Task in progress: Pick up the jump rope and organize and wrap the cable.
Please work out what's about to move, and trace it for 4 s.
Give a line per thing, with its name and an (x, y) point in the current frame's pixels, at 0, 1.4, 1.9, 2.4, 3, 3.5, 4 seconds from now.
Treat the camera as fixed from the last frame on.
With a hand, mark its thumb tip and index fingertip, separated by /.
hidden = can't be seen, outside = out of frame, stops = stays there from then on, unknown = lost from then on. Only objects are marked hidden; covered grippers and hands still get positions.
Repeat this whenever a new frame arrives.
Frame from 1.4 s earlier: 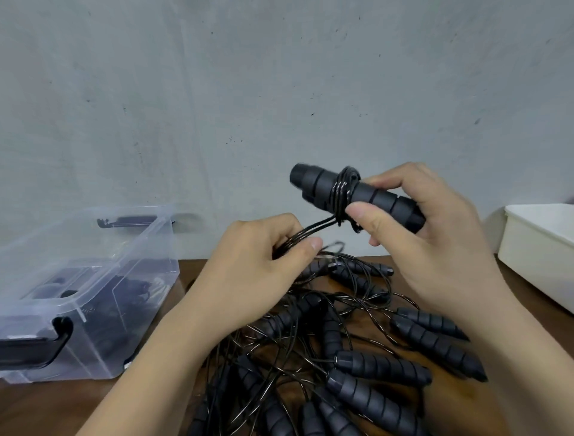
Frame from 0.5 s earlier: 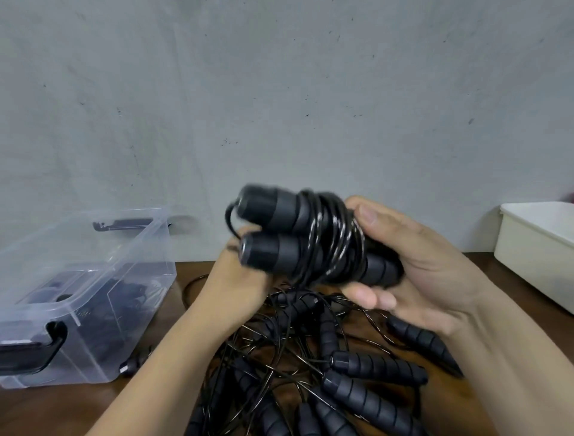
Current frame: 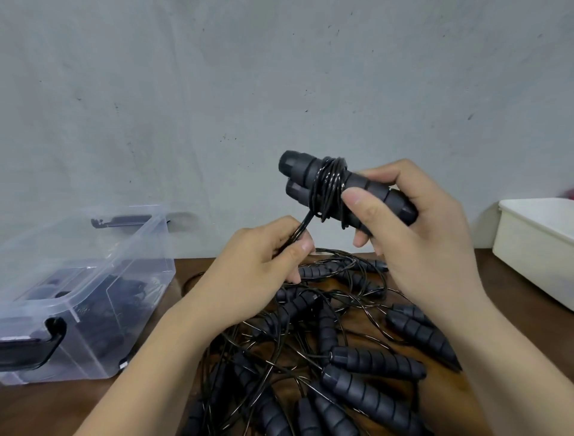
black jump rope with foam handles: (341, 191) (342, 198) (323, 252) (321, 240) (317, 214) (260, 231) (19, 193)
left hand: (306, 239)/(307, 255) (297, 226)/(306, 257) (298, 254)/(283, 257) (280, 235)/(298, 241) (295, 227)/(308, 218) (251, 200)/(269, 220) (130, 183)/(129, 188)
right hand: (359, 196)/(359, 194) (363, 195)/(357, 196) (338, 243)/(337, 245) (358, 224)/(343, 230) (335, 229)/(334, 213) (271, 274)/(273, 239) (119, 258)/(115, 206)

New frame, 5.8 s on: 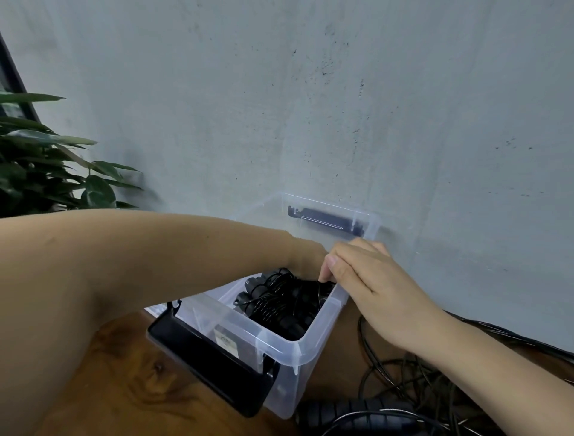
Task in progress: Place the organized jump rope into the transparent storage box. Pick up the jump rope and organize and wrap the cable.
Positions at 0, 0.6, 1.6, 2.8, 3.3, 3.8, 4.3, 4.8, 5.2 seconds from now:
right hand: (335, 254)/(326, 283) (334, 254)/(326, 283) outside outside unknown

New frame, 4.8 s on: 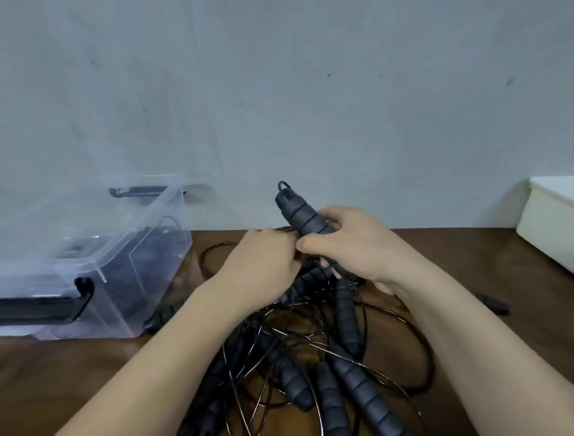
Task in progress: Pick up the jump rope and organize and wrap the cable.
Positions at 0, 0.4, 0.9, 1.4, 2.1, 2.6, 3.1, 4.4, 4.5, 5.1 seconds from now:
black jump rope with foam handles: (309, 225) (348, 219) (391, 204) (353, 225) (398, 195) (350, 218) (397, 189) (336, 222) (332, 222) (362, 199)
left hand: (298, 251)/(296, 255) (317, 244)/(312, 251) (286, 239)/(281, 260) (297, 236)/(277, 256) (284, 234)/(279, 252) (297, 247)/(290, 257) (290, 258)/(281, 264) (288, 223)/(276, 241) (290, 229)/(276, 246) (281, 221)/(272, 239)
right hand: (300, 242)/(303, 230) (328, 224)/(317, 225) (376, 217)/(377, 205) (336, 244)/(328, 221) (378, 208)/(375, 200) (337, 237)/(335, 234) (381, 198)/(376, 191) (317, 235)/(313, 227) (317, 240)/(316, 233) (346, 210)/(340, 202)

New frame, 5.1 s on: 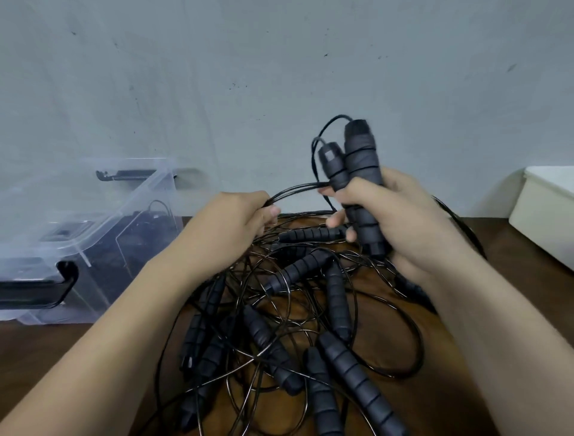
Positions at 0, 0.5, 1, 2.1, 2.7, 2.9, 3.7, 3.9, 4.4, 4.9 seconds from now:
black jump rope with foam handles: (357, 184) (389, 175) (336, 201) (374, 175) (397, 158) (391, 160) (396, 156) (406, 149) (421, 141) (374, 174)
left hand: (273, 205)/(264, 224) (283, 221)/(264, 233) (296, 233)/(274, 241) (332, 275)/(319, 277) (321, 288)/(301, 261) (340, 279)/(302, 275) (332, 237)/(322, 213) (318, 259)/(338, 233) (310, 298)/(320, 225) (300, 217)/(304, 199)
right hand: (340, 194)/(334, 186) (370, 179)/(358, 172) (324, 216)/(321, 212) (356, 186)/(348, 180) (381, 170)/(371, 161) (375, 173)/(365, 165) (379, 169)/(367, 160) (385, 165)/(373, 155) (400, 156)/(389, 146) (357, 186)/(348, 180)

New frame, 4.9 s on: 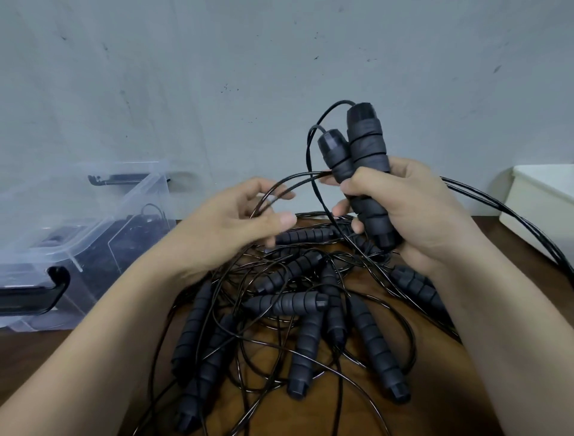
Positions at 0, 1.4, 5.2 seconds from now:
black jump rope with foam handles: (361, 175) (328, 240) (345, 181)
left hand: (290, 219)/(294, 201) (271, 197)/(272, 204) (319, 240)/(309, 249)
right hand: (345, 187)/(337, 182) (307, 250)/(292, 239) (336, 237)/(321, 143)

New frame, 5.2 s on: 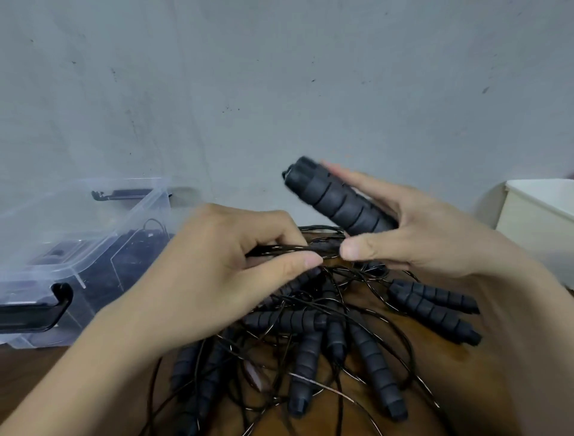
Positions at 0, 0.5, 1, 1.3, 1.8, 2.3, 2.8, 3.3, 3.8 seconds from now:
black jump rope with foam handles: (341, 202) (295, 312) (309, 235) (313, 201) (308, 233) (287, 308) (300, 192) (320, 194) (283, 289)
left hand: (317, 259)/(307, 268) (295, 288)/(272, 271) (264, 229)/(279, 254) (324, 259)/(316, 276) (295, 254)/(291, 259) (285, 276)/(263, 263) (276, 205)/(286, 236) (299, 231)/(289, 251) (268, 255)/(257, 251)

